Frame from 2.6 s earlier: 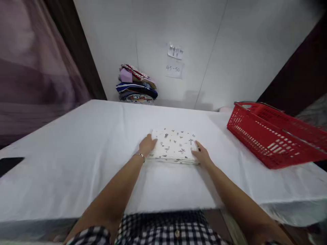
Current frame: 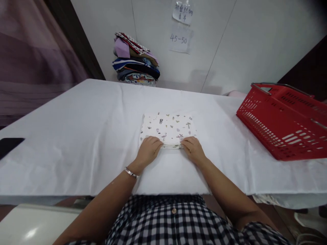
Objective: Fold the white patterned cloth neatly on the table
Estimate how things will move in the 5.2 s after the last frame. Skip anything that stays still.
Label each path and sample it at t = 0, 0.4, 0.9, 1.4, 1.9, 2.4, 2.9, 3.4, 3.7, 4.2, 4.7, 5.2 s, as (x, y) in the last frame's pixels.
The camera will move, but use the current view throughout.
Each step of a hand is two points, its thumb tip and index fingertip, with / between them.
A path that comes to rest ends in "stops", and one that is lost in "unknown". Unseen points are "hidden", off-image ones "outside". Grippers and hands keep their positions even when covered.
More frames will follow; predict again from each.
left hand: (162, 144)/(163, 145) (162, 144)/(164, 143) (161, 143)/(163, 142) (160, 144)/(163, 142) (162, 146)/(163, 143) (161, 144)/(163, 143) (162, 145)/(163, 142) (161, 144)/(163, 143) (163, 146)/(163, 143) (161, 145)/(162, 144) (148, 147)/(150, 143) (143, 147)/(147, 144)

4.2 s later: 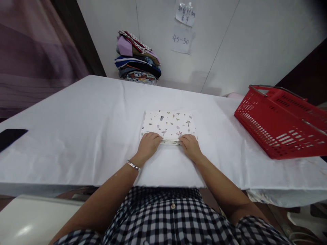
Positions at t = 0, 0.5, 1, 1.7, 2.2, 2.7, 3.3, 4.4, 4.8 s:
left hand: (161, 140)/(163, 140) (149, 142)/(150, 138) (144, 142)/(148, 139) (143, 142)/(146, 140) (143, 140)/(145, 141) (145, 143)/(146, 140) (147, 140)/(147, 139) (157, 125)/(155, 120) (152, 115)/(148, 116)
right hand: (181, 141)/(177, 140) (180, 142)/(177, 139) (181, 143)/(177, 141) (180, 143)/(177, 141) (181, 143)/(177, 140) (180, 143)/(177, 140) (180, 142)/(176, 140) (184, 129)/(184, 124) (188, 118)/(193, 117)

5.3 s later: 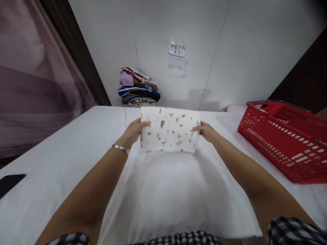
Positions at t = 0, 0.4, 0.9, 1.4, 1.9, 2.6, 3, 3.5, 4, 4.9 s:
white patterned cloth: (170, 130) (171, 148) (169, 159) (170, 159) (171, 161) (171, 161) (171, 161) (168, 159) stops
left hand: (152, 124)/(150, 121) (146, 160)/(148, 154) (155, 160)/(157, 152) (152, 145)/(152, 140) (155, 141)/(154, 140) (153, 141)/(153, 142) (151, 140)/(153, 142) (165, 148)/(162, 140) (165, 149)/(161, 140) (153, 148)/(148, 141)
right hand: (193, 129)/(193, 123) (198, 150)/(195, 145) (186, 157)/(183, 147) (189, 144)/(188, 138) (187, 140)/(188, 136) (188, 137)/(187, 133) (187, 138)/(187, 135) (175, 150)/(175, 140) (176, 147)/(179, 139) (179, 146)/(181, 138)

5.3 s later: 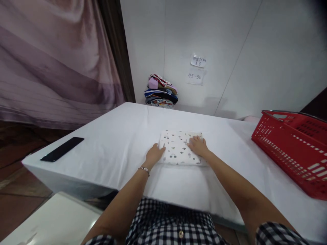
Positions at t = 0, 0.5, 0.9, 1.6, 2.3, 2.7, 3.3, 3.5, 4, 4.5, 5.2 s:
left hand: (165, 148)/(158, 144) (159, 145)/(154, 141) (158, 148)/(155, 142) (155, 157)/(164, 149) (157, 124)/(153, 114) (166, 134)/(159, 132) (164, 143)/(160, 137) (164, 144)/(160, 138) (157, 151)/(156, 148) stops
right hand: (188, 144)/(189, 140) (189, 164)/(189, 155) (193, 170)/(190, 159) (203, 169)/(192, 158) (218, 132)/(223, 120) (201, 139)/(205, 136) (200, 152)/(204, 144) (200, 152)/(204, 145) (208, 160)/(207, 154) (205, 162)/(206, 154) (200, 170)/(196, 162)

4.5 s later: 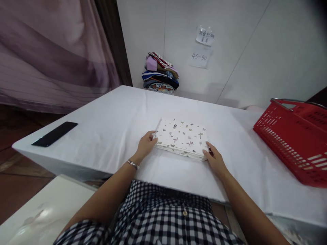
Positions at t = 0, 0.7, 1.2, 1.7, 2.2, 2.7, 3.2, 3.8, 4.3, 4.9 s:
left hand: (156, 139)/(156, 134) (157, 139)/(156, 133) (163, 147)/(166, 143) (164, 146)/(166, 143) (174, 146)/(174, 146) (174, 150)/(174, 147) (172, 145)/(173, 147) (173, 149)/(174, 147) (173, 148)/(173, 148) (158, 146)/(159, 144)
right hand: (205, 150)/(206, 142) (199, 158)/(196, 150) (198, 157)/(193, 150) (199, 156)/(194, 151) (190, 150)/(188, 150) (190, 153)/(189, 151) (192, 151)/(189, 150) (191, 153)/(188, 151) stops

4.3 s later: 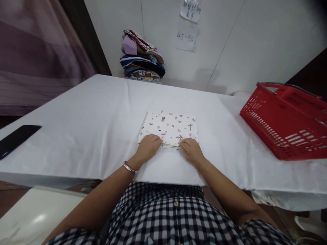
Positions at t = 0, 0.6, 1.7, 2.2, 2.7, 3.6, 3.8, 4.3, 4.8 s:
left hand: (161, 143)/(162, 143) (146, 143)/(146, 141) (140, 141)/(142, 141) (139, 142)/(141, 142) (137, 142)/(139, 142) (137, 143)/(137, 145) (142, 143)/(143, 139) (160, 146)/(163, 135) (163, 134)/(164, 127)
right hand: (181, 146)/(178, 145) (180, 148)/(177, 145) (180, 148)/(177, 145) (180, 148)/(177, 145) (180, 148)/(177, 144) (180, 148)/(176, 145) (180, 148)/(176, 145) (186, 151)/(179, 147) (180, 141)/(178, 134)

